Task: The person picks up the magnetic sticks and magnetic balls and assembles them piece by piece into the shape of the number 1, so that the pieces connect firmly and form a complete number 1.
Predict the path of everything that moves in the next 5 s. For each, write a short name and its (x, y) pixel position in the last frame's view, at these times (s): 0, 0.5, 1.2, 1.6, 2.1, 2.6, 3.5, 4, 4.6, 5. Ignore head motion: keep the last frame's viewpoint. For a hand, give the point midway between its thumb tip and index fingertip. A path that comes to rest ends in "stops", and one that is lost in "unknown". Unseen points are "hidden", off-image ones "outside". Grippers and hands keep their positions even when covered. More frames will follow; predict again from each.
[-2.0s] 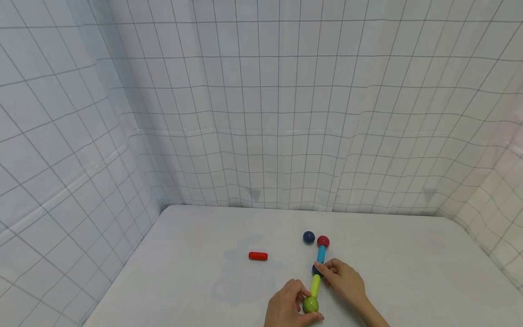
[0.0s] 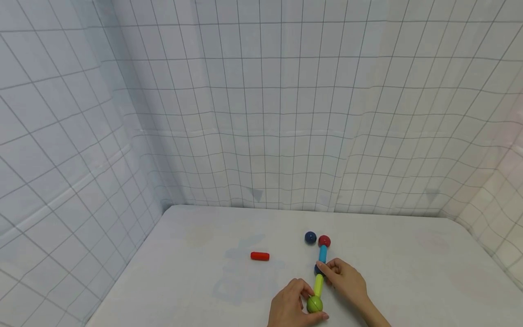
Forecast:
left hand: (312, 303) (312, 304) (310, 296) (299, 283) (278, 268) (262, 257) (258, 257) stops

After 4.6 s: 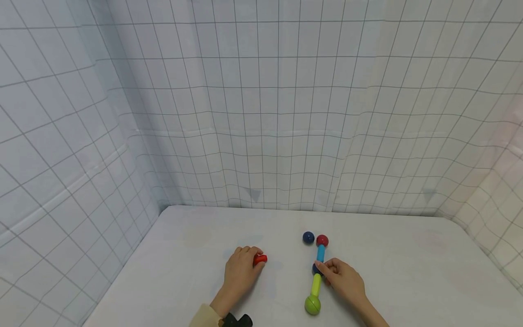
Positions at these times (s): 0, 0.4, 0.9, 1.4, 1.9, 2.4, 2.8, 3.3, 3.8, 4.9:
red magnetic stick: (260, 259) (260, 261) (260, 264) (269, 270) (276, 277) (283, 285) (287, 294) (290, 302) (293, 307) (297, 313)
left hand: (254, 258) (253, 260) (254, 264) (264, 270) (271, 277) (278, 287) (282, 294) (286, 299) (289, 303) (293, 310)

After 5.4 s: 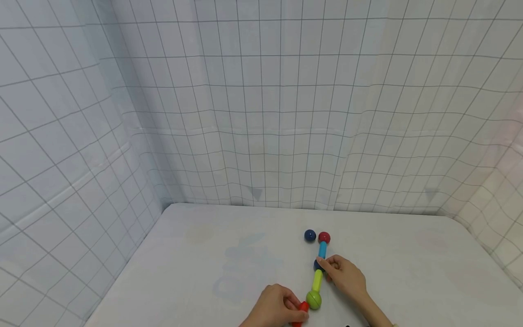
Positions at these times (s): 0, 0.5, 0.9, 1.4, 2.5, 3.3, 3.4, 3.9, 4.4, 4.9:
red magnetic stick: (302, 312) (304, 315) (306, 316) (308, 316) (311, 316) stops
left hand: (296, 312) (298, 314) (299, 315) (301, 315) (304, 315) (305, 315) (305, 315) stops

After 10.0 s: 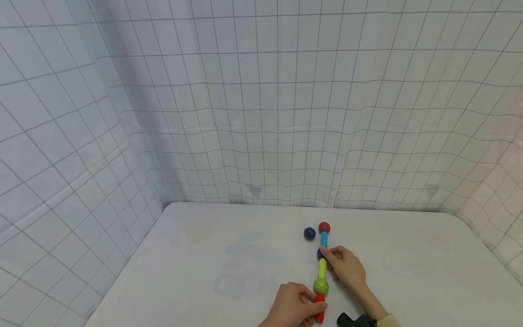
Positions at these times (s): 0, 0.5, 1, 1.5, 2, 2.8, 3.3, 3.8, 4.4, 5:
dark blue magnetic ball: (310, 233) (310, 233) (310, 233) (310, 233) (309, 235) (307, 235) (302, 238) (299, 244) (297, 257) (296, 266)
left hand: (314, 304) (303, 285) (298, 255) (303, 236) (306, 235) (304, 234) (301, 237) (298, 242) (296, 255) (294, 264)

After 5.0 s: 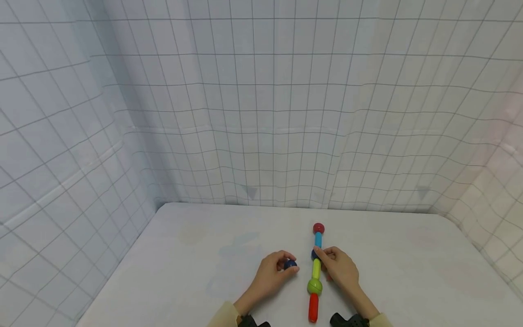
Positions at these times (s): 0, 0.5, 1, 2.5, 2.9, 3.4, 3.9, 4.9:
dark blue magnetic ball: (290, 266) (288, 273) (288, 277) (285, 280) (285, 279) (286, 281) (287, 285) (291, 293)
left hand: (289, 264) (288, 271) (287, 274) (284, 276) (282, 275) (282, 277) (283, 280) (288, 289)
right hand: (310, 251) (310, 251) (309, 251) (312, 275) (310, 287) (306, 300) stops

